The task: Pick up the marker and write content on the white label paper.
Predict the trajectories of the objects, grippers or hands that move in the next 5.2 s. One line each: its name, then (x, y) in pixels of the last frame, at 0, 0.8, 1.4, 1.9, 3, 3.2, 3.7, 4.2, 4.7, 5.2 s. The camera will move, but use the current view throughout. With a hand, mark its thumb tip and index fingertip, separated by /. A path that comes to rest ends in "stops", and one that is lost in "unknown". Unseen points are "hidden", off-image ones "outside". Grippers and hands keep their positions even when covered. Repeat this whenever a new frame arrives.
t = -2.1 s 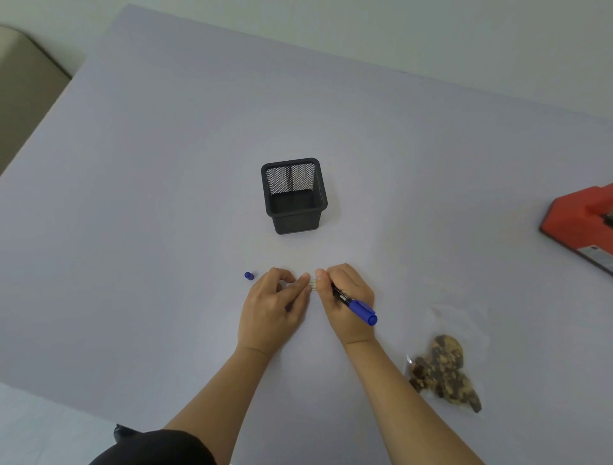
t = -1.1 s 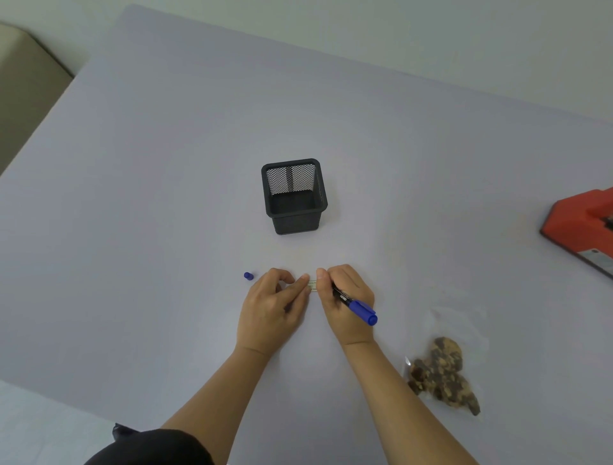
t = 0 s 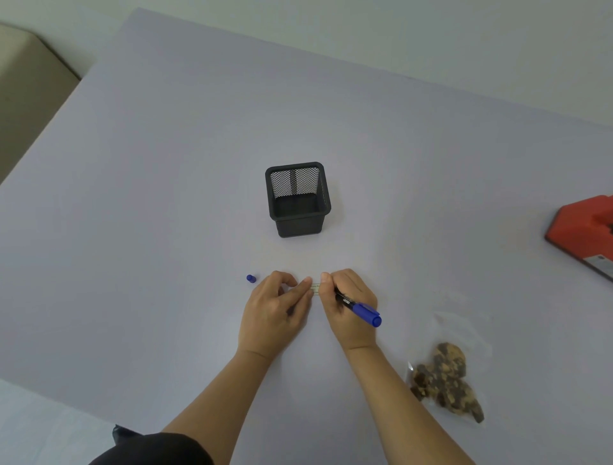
blue and black marker: (351, 305) (351, 305) (354, 304) (354, 304) (354, 303) (355, 303) (356, 302) (356, 303) (357, 302) (385, 311)
right hand: (329, 272)/(331, 295) (328, 272)/(330, 296) (327, 272)/(333, 297) (328, 273)/(334, 298) (329, 271)/(332, 297) (328, 272)/(332, 298) (329, 271)/(332, 296) (331, 271)/(332, 296) (329, 271)/(334, 297) (358, 275)/(346, 293)

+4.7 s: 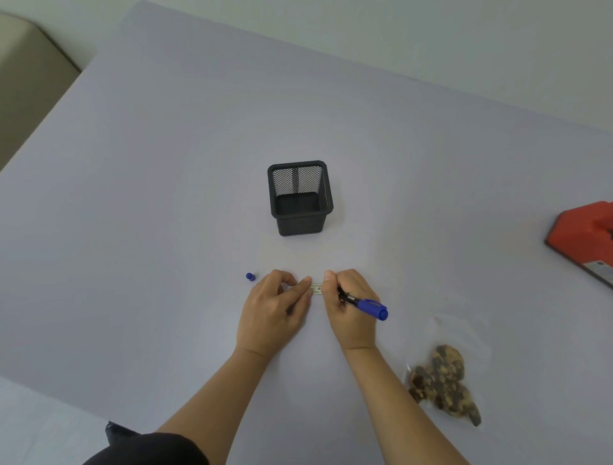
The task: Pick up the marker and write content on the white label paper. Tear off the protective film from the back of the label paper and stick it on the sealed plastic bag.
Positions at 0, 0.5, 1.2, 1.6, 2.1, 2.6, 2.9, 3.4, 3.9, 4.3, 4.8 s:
blue and black marker: (358, 303) (388, 312) (484, 378) (484, 393) (499, 385) (476, 381) (447, 331) (344, 162) (314, 185) stops
small blue marker cap: (250, 277) (250, 277) (250, 277) (280, 295) (356, 341) (376, 368) (350, 319) (296, 187) hidden hidden hidden
left hand: (306, 288)/(307, 280) (308, 290)/(306, 274) (293, 286)/(300, 269) (259, 287)/(265, 278) (342, 331)/(357, 331) (363, 346)/(371, 354) (335, 299)/(346, 311) (280, 187)/(273, 166) (281, 197)/(271, 166) (309, 296)/(309, 279) (310, 287)/(312, 288)
right hand: (331, 271)/(335, 297) (362, 275)/(349, 293) (453, 340)/(420, 349) (458, 353)/(436, 374) (477, 352)/(483, 382) (448, 349)/(456, 380) (405, 302)/(416, 320) (366, 135)/(369, 139) (322, 168)/(338, 135) (343, 303)/(343, 279) (333, 293)/(331, 291)

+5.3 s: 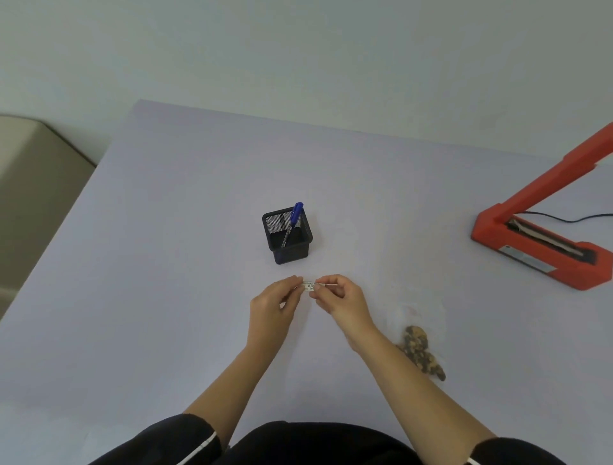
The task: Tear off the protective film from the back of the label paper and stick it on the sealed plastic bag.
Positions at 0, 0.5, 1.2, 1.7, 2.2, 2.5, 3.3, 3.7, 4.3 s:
small white label: (309, 286) (335, 283) (351, 313) (357, 318) (363, 322) (363, 323) (355, 323) (358, 316) (368, 310)
white label backing strip: hidden hidden hidden hidden hidden hidden hidden (349, 317) (321, 296)
left hand: (299, 290)/(299, 280) (319, 284)/(323, 275) (329, 305)/(319, 279) (339, 307)/(334, 279) (346, 312)/(341, 283) (345, 313)/(341, 283) (336, 307)/(311, 307) (337, 304)/(314, 309) (300, 296)/(284, 293)
right hand: (316, 286)/(315, 285) (341, 284)/(344, 280) (361, 312)/(364, 307) (369, 316)/(369, 311) (374, 318)/(376, 316) (375, 320)/(375, 316) (361, 313)/(359, 313) (356, 319)/(359, 319) (374, 308)/(371, 313)

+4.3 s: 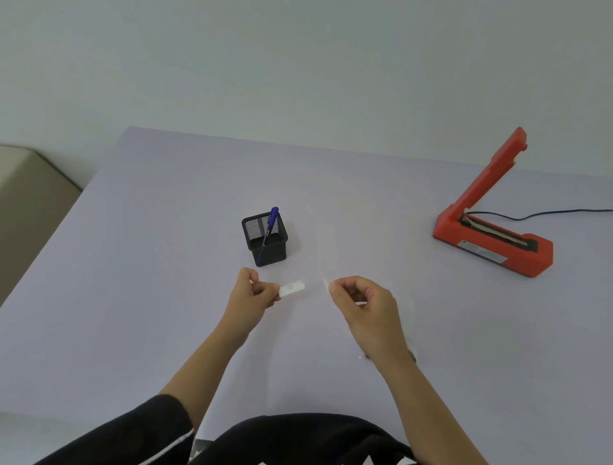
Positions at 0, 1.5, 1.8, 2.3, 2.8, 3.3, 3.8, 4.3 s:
small white label: (327, 286) (393, 303) (399, 311) (392, 298) stops
white label backing strip: (292, 288) (280, 293) stops
left hand: (273, 288)/(258, 286) (374, 307)/(380, 309) (382, 306)/(388, 312) (380, 293)/(375, 300) (376, 296)/(372, 300) (376, 298)/(371, 297) (381, 296)/(368, 292) (378, 300)/(369, 292)
right hand: (332, 285)/(330, 289) (393, 321)/(381, 310) (403, 309)/(404, 302) (398, 297)/(398, 295) (394, 300)/(395, 300) (395, 303)/(394, 298) (390, 297)/(401, 294) (395, 301)/(401, 294)

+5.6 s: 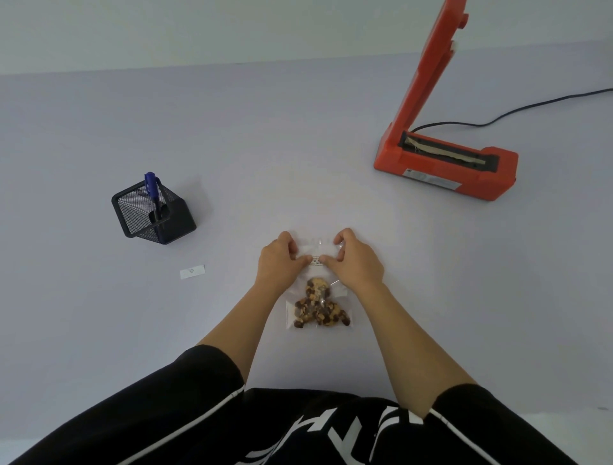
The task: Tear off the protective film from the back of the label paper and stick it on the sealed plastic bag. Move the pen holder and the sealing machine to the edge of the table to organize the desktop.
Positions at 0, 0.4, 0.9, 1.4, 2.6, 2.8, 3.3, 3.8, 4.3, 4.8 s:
blue and black marker: (155, 199) (155, 199) (155, 199) (155, 199) (155, 199) (155, 199) (171, 177) (185, 156) (237, 57) (244, 45)
small white label: (316, 261) (316, 261) (316, 261) (318, 245) (297, 77) stops
clear plastic bag of mushrooms: (319, 289) (319, 289) (319, 289) (320, 273) (297, 101) stops
black mesh pen holder: (154, 212) (154, 212) (154, 212) (154, 212) (154, 212) (154, 212) (154, 212) (187, 167) (233, 71) (240, 56)
left hand: (309, 255)/(293, 251) (303, 253)/(294, 253) (283, 258)/(281, 258) (290, 265)/(291, 271) (269, 87)/(268, 95) (264, 84)/(252, 88) (179, 174)/(128, 147) (206, 171)/(155, 133) (249, 76)/(213, 33) (261, 61)/(214, 17)
right hand: (320, 254)/(336, 244) (325, 251)/(337, 244) (369, 254)/(371, 246) (344, 261)/(348, 259) (321, 84)/(326, 88) (317, 81)/(324, 84) (242, 197)/(255, 169) (251, 193)/(270, 162) (258, 178)/(278, 146) (259, 178)/(278, 145)

